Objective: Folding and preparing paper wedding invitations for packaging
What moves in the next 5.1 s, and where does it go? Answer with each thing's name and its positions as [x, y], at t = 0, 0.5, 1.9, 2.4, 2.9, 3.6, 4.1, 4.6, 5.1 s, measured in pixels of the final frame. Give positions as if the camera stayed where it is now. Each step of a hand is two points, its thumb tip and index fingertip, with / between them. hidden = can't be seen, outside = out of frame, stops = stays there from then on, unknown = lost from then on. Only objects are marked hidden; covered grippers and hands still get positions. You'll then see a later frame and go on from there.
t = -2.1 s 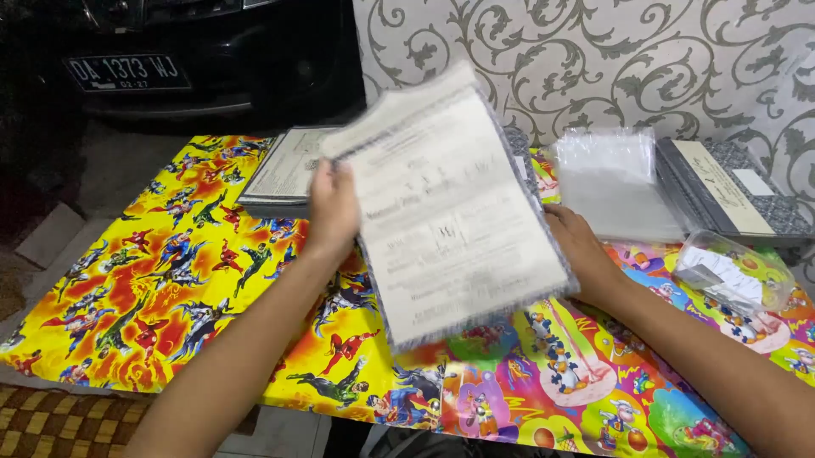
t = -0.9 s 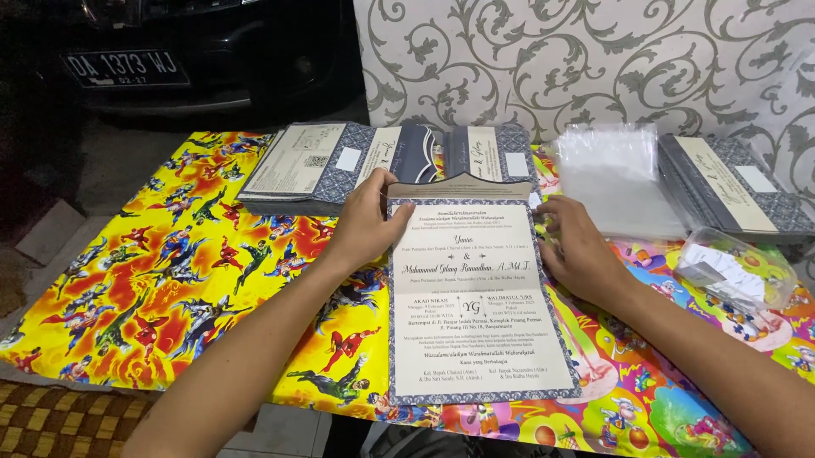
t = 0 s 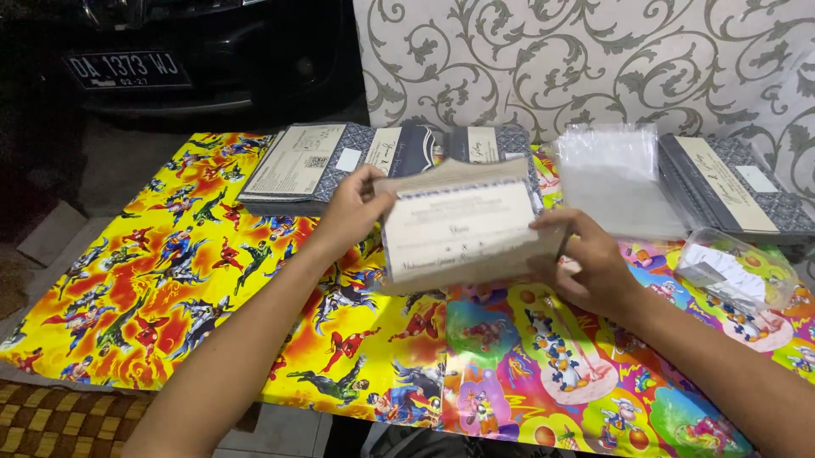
cream and navy wedding invitation: [461, 229] [496, 329] [464, 329] [454, 308] [455, 304] [456, 307] [453, 329] [454, 339] [452, 322]
left hand: [395, 199]/[395, 191] [423, 287]/[420, 281] [488, 370]/[478, 330] [488, 369]/[501, 335] [490, 368]/[506, 344] [489, 374]/[508, 349] [479, 399]/[512, 374] [484, 409]/[510, 371] [481, 344]/[488, 292]
right hand: [534, 259]/[534, 253] [514, 271]/[513, 244] [498, 312]/[479, 269] [505, 290]/[514, 286] [510, 315]/[531, 323] [512, 273]/[523, 287] [512, 265]/[534, 279] [514, 261]/[536, 274] [513, 259]/[522, 272]

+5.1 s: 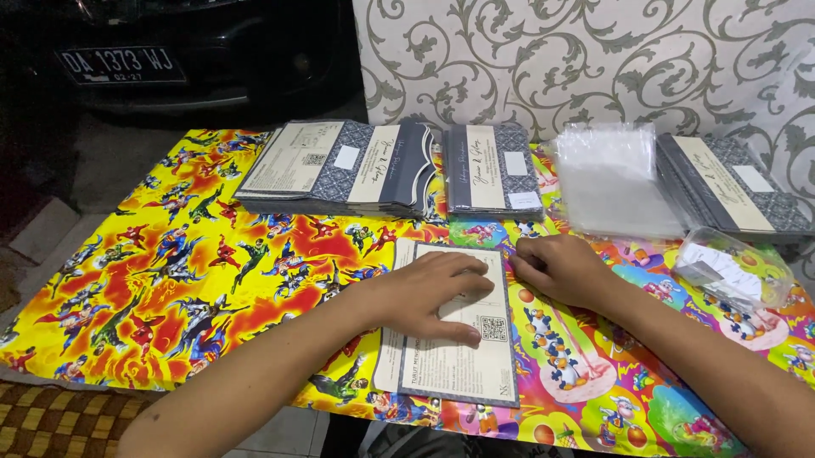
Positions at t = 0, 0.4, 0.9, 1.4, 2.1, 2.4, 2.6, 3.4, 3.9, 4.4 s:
cream and navy wedding invitation: [452, 321] [452, 321] [458, 320] [457, 320] [452, 312] [452, 313] [449, 318] [489, 326] [512, 345] [539, 360]
left hand: [481, 343]/[488, 291] [482, 342]/[492, 291] [492, 341]/[495, 290] [493, 340]/[495, 285] [482, 326]/[493, 278] [484, 320]/[492, 281] [476, 285]/[491, 264] [456, 259]/[461, 258] [466, 330]/[480, 312] [488, 353]/[512, 342]
right hand: [512, 258]/[521, 271] [513, 254]/[520, 267] [515, 262]/[516, 268] [513, 305]/[508, 311] [525, 405]/[555, 400] [501, 328]/[508, 339] [489, 332]/[487, 302] [501, 311]/[501, 301] [519, 285]/[499, 269] [513, 287]/[500, 278]

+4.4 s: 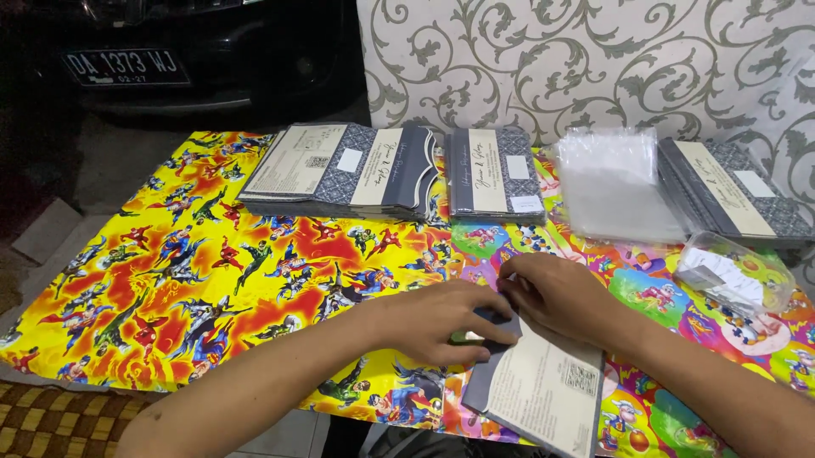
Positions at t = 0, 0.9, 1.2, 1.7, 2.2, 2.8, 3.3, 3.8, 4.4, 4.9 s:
cream and navy wedding invitation: [540, 363] [550, 366] [554, 362] [555, 355] [550, 360] [555, 357] [555, 351] stops
left hand: [489, 355]/[513, 345] [500, 365]/[510, 339] [499, 365]/[510, 338] [500, 363]/[509, 335] [495, 363]/[505, 326] [504, 344]/[506, 307] [507, 346]/[508, 309] [506, 369]/[501, 342] [510, 327]/[510, 305] [510, 354]/[494, 342]
right hand: [514, 289]/[501, 281] [519, 301]/[508, 292] [529, 274]/[522, 265] [529, 256]/[533, 258] [513, 269]/[517, 264] [503, 269]/[514, 270] [503, 270]/[515, 269] [498, 270]/[512, 267] [503, 265]/[512, 262] [501, 267]/[508, 261]

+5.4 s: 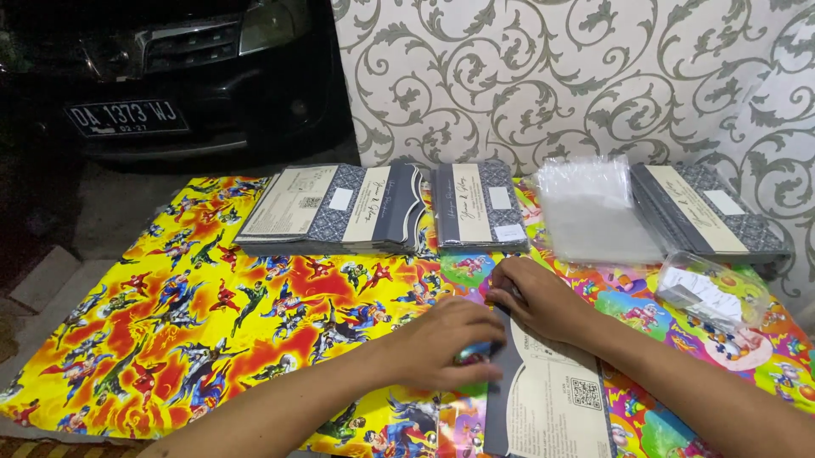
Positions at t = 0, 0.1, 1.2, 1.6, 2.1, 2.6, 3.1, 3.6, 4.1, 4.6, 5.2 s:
cream and navy wedding invitation: [545, 374] [545, 374] [546, 372] [546, 370] [548, 373] [546, 371] [543, 364] [504, 296] [500, 276] [476, 312] [477, 314]
left hand: [498, 377]/[501, 346] [497, 369]/[500, 337] [498, 360]/[501, 320] [502, 382]/[493, 363] [488, 441]/[490, 421] [476, 446]/[484, 443] [501, 390]/[492, 376] [460, 287]/[461, 277] [456, 295]/[470, 289] [476, 370]/[468, 353] [474, 363]/[466, 352]
right hand: [487, 296]/[494, 291] [489, 295]/[494, 290] [491, 293]/[495, 289] [487, 294]/[494, 291] [485, 296]/[493, 291] [487, 294]/[493, 288] [493, 279]/[503, 277] [579, 223]/[565, 226] [546, 247]/[547, 260] [480, 349]/[495, 338] [479, 356]/[497, 340]

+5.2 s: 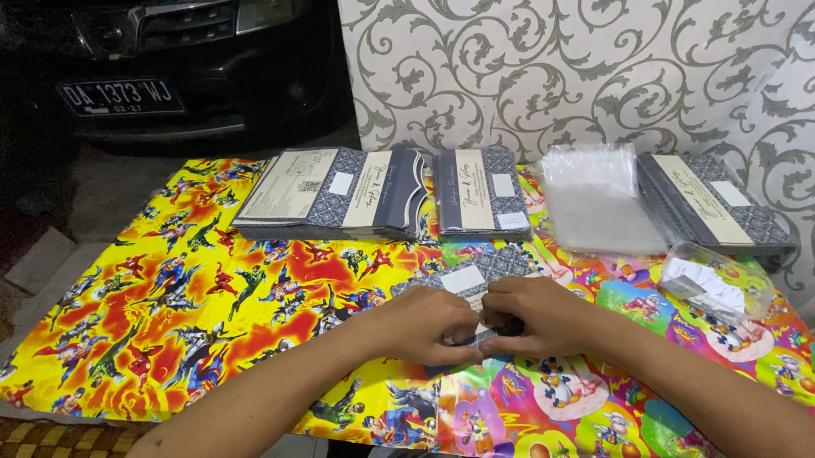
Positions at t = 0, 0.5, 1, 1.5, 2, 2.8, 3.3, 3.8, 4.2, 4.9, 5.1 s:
cream and navy wedding invitation: [479, 303] [482, 303] [482, 301] [477, 301] [481, 302] [481, 303] [482, 306] [483, 306] [487, 309] [489, 321] [489, 321]
left hand: [475, 352]/[467, 340] [474, 353]/[462, 346] [480, 359]/[451, 345] [478, 355]/[460, 347] [478, 359]/[452, 345] [480, 358]/[493, 348] [476, 363]/[482, 360] [461, 389]/[424, 370] [459, 351]/[417, 346] [464, 369]/[479, 308] [472, 364]/[480, 305]
right hand: [480, 345]/[499, 329] [494, 337]/[520, 333] [561, 318]/[590, 300] [486, 343]/[518, 343] [554, 318]/[595, 307] [496, 337]/[527, 343] [504, 336]/[540, 340] [505, 344]/[544, 338] [512, 345]/[554, 339] [491, 364]/[480, 315] [490, 365]/[480, 316]

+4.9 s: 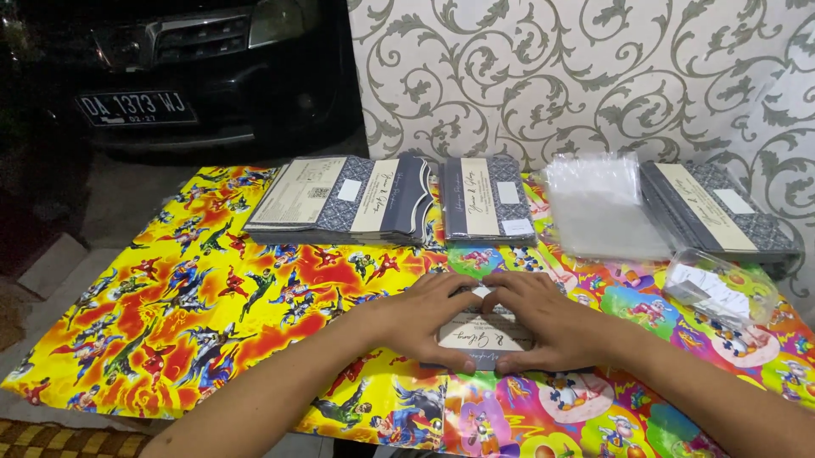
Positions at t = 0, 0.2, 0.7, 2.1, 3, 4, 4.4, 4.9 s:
right hand: [496, 366]/[485, 318] [496, 367]/[486, 318] [491, 369]/[486, 312] [535, 369]/[528, 309] [480, 368]/[483, 328] [569, 374]/[561, 327] [514, 370]/[508, 324] [524, 369]/[531, 332]

